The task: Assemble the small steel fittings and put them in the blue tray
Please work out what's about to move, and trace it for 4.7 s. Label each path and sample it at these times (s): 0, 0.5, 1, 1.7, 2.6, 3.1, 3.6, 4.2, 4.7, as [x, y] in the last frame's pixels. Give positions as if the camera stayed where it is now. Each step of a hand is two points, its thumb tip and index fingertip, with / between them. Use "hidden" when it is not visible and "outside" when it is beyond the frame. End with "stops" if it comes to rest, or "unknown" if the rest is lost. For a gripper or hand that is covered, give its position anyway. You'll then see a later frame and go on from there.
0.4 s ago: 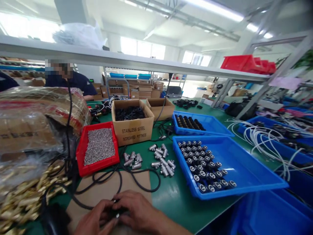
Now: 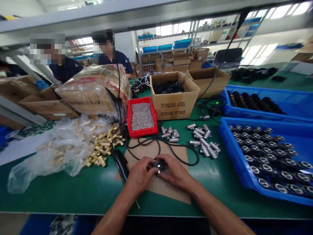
right hand: [160, 174]/[157, 158] [161, 175]/[157, 159] [161, 175]/[157, 160] [161, 174]/[156, 160] [139, 122]/[140, 118] [139, 119]/[139, 119] [165, 160]/[162, 159] [161, 164]/[160, 159] [137, 121]/[139, 117]

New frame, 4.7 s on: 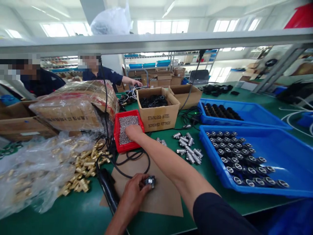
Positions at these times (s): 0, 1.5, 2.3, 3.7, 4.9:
right hand: [125, 134]/[127, 131] [135, 145]/[133, 143] [133, 142]/[132, 141] [146, 183]/[144, 177] [149, 190]/[146, 178]

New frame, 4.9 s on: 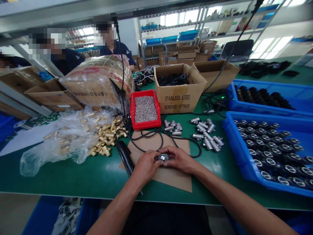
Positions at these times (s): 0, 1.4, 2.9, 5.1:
small steel fitting: [164, 157] [164, 157] [164, 157] [294, 128]
black plastic part: [164, 157] [168, 156] [168, 156] [292, 130]
black electric screwdriver: [126, 159] [143, 139] [142, 139] hidden
left hand: [161, 161]/[163, 157] [158, 140]/[151, 130] [161, 137]/[155, 129] unknown
right hand: [163, 165]/[160, 155] [162, 164]/[160, 154] [162, 163]/[161, 155] [294, 131]/[288, 126]

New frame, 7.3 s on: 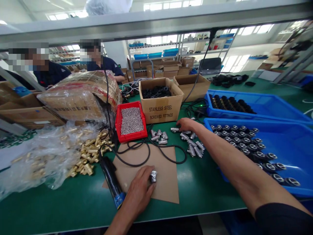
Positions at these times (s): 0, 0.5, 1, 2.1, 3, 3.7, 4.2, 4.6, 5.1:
small steel fitting: [154, 176] [150, 180] [149, 179] stops
black plastic part: hidden hidden [179, 125] [149, 177] [149, 176] [145, 179] stops
left hand: [151, 185]/[155, 168] [151, 187]/[152, 171] [149, 184]/[150, 177] [145, 183]/[150, 171] [146, 183]/[149, 175] stops
right hand: [181, 130]/[177, 128] [175, 128]/[175, 126] [178, 125]/[177, 123] [149, 185]/[145, 165] [148, 186]/[145, 163] [130, 128]/[130, 127] [135, 148]/[135, 148] [146, 180]/[148, 180] [137, 142]/[135, 139]

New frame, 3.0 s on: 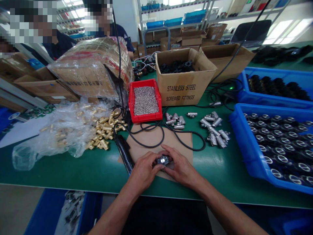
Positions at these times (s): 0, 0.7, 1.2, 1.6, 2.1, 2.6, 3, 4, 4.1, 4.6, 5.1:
black plastic part: [165, 159] [160, 161] stops
right hand: [163, 168]/[161, 146] [144, 108]/[144, 108] [152, 130]/[151, 130] [162, 163]/[164, 163] [153, 124]/[150, 120] [143, 105]/[144, 104] [152, 114]/[147, 112] [158, 156]/[162, 157] [158, 157]/[162, 156] [155, 138]/[155, 136] [141, 105]/[143, 102]

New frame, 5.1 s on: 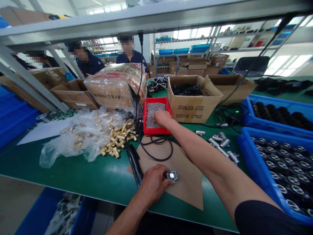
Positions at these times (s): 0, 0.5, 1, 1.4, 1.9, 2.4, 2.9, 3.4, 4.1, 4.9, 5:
black electric screwdriver: [135, 165] [135, 165] [135, 165] [135, 165] [135, 165] [137, 163] [151, 161] [154, 169] [153, 169] [157, 166] [160, 164]
black plastic part: [169, 175] [170, 175] [168, 175] [172, 171] [174, 174] [175, 175] [178, 174] stops
left hand: [172, 182]/[171, 173] [172, 182]/[172, 174] [172, 181]/[170, 177] [171, 181]/[171, 176] [164, 177]/[167, 169] [144, 160]/[138, 152] [168, 161]/[161, 148] [173, 165]/[172, 157] [175, 164]/[170, 159] [177, 163]/[177, 162] [177, 162]/[176, 157]
right hand: [153, 119]/[155, 116] [154, 117]/[154, 117] [170, 173]/[170, 174] [169, 176]/[169, 171] [172, 184]/[169, 173] stops

